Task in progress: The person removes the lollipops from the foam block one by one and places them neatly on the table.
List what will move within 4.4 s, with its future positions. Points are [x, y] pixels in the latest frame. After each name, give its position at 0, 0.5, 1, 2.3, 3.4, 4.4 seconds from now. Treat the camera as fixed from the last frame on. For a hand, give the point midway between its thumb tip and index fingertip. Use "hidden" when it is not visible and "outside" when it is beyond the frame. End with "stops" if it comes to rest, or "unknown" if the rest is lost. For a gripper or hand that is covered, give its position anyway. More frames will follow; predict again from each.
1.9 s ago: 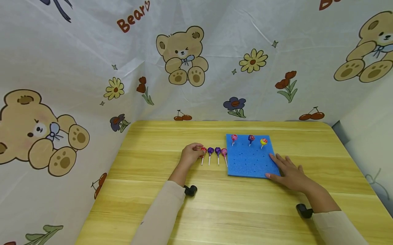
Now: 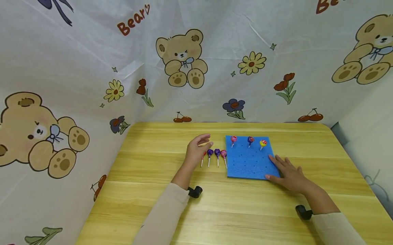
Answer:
pink lollipop: [233, 139] [233, 139] [233, 139] [233, 140] [232, 136] [209, 139]
left hand: [215, 139] [226, 138] [235, 137] [238, 139] [238, 135] [214, 137]

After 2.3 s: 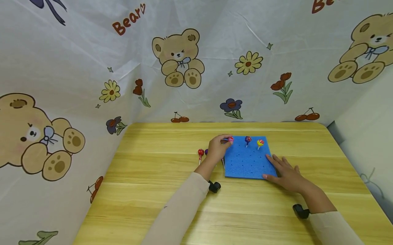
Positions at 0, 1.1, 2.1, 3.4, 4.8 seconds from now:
pink lollipop: [231, 140] [230, 136] [206, 139] [193, 152] [197, 152]
left hand: [235, 139] [235, 135] [212, 137] [197, 152] [199, 150]

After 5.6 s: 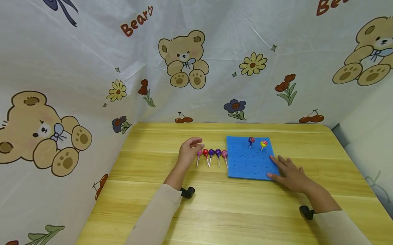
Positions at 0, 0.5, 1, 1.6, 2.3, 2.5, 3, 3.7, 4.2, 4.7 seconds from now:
purple lollipop: [252, 140] [252, 140] [252, 140] [252, 140] [251, 140] [252, 141] [252, 141] [253, 137] [251, 137] [239, 137]
left hand: [206, 142] [215, 140] [229, 139] [245, 140] [256, 139] [258, 141] [258, 141] [259, 136] [257, 136] [246, 136]

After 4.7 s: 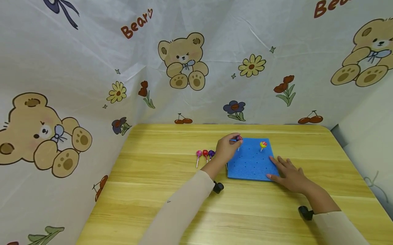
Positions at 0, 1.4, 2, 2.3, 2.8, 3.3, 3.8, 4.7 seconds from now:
purple lollipop: [238, 138] [195, 147] [190, 147] [190, 149] [192, 152] stops
left hand: [245, 137] [200, 146] [194, 147] [194, 148] [196, 151] [196, 152] [196, 152] [192, 146]

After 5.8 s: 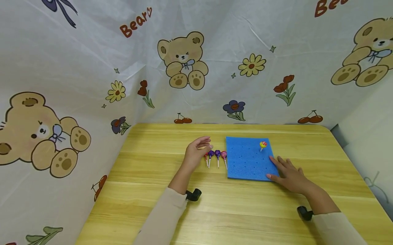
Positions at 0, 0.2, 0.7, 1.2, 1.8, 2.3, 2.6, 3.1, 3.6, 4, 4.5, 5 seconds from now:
yellow lollipop: [263, 145] [263, 145] [263, 145] [263, 145] [263, 145] [263, 145] [262, 145] [264, 144] [264, 143] [265, 141] [259, 142] [238, 138]
left hand: [215, 141] [222, 142] [241, 141] [257, 139] [267, 143] [270, 147] [268, 146] [269, 146] [270, 144] [271, 142] [264, 141] [243, 138]

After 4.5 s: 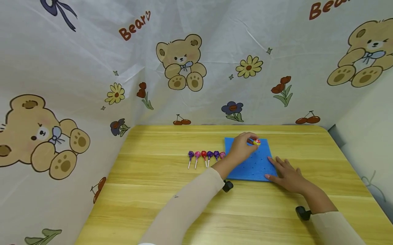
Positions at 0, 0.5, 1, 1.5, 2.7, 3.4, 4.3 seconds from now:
yellow lollipop: [257, 142] [236, 139] [212, 139] [192, 142] [183, 152] stops
left hand: [262, 141] [241, 139] [217, 138] [195, 142] [187, 152] stops

